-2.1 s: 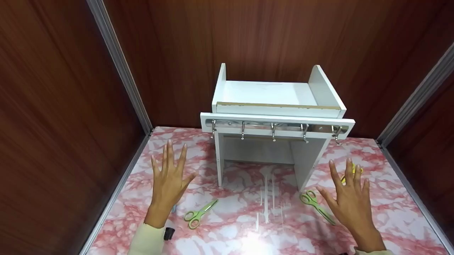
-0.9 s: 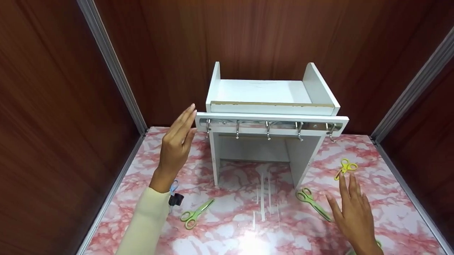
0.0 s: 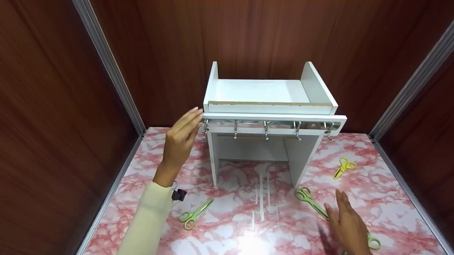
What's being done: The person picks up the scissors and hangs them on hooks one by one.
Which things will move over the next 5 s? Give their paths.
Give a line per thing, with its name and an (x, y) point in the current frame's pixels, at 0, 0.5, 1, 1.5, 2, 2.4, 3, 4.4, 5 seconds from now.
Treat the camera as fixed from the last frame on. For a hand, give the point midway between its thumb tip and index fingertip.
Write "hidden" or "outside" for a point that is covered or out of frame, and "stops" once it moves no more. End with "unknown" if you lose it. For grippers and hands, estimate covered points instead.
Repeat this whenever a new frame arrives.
right hand: (335, 195) (328, 195) (324, 196) (323, 205) (322, 207) (322, 208) (322, 209) (325, 211) (326, 210)

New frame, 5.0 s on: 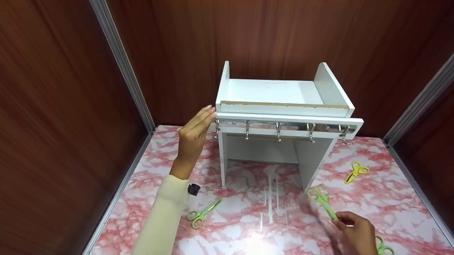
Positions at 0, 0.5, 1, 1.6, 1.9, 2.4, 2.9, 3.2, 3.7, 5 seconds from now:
light green scissors: (324, 203) (329, 201) (333, 200) (340, 197) (343, 196) (345, 192) (345, 187) (346, 185) (347, 180) (346, 166)
right hand: (337, 215) (341, 215) (345, 213) (351, 211) (354, 210) (355, 206) (356, 202) (356, 199) (358, 195) (357, 181)

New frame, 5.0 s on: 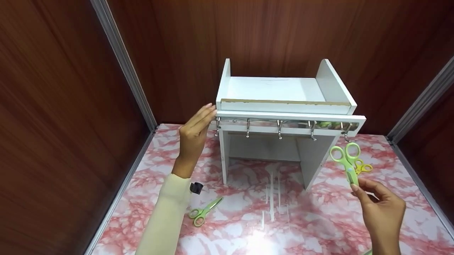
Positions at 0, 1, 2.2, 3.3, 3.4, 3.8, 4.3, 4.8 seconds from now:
light green scissors: (348, 164) (343, 158) (340, 155) (339, 154) stops
right hand: (359, 179) (353, 173) (347, 171) (347, 170) (347, 170) (349, 171) (350, 178) (347, 180)

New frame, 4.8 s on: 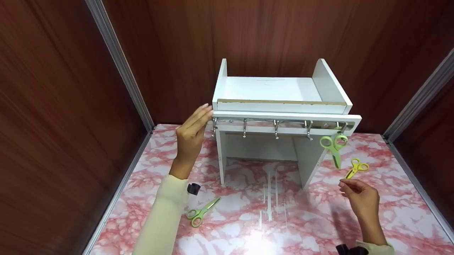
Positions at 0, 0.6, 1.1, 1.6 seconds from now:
right hand: (344, 179) (347, 175) (351, 171) (353, 170)

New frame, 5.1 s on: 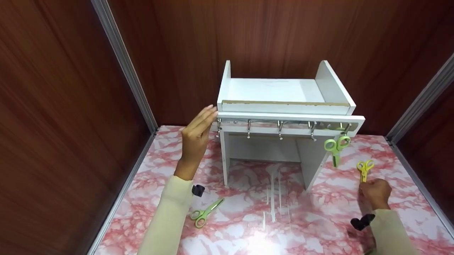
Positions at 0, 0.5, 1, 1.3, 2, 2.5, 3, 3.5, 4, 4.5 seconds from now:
yellow scissors: (365, 171) (366, 167) (365, 160) (365, 157) (363, 158) (365, 161) (369, 164) (370, 164) (365, 161) (353, 159)
right hand: (367, 182) (369, 179) (368, 173) (369, 169) (366, 172) (367, 174) (370, 179) (371, 181) (368, 180) (359, 179)

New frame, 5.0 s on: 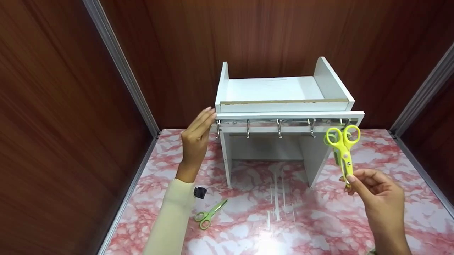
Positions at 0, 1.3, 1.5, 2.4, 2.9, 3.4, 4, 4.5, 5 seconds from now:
yellow scissors: (345, 153) (317, 153) (316, 153) (314, 153) (311, 153) (311, 153) (310, 152) (308, 150) (306, 145)
right hand: (353, 172) (329, 171) (328, 171) (326, 169) (325, 169) (322, 170) (319, 172) (316, 173) (317, 179)

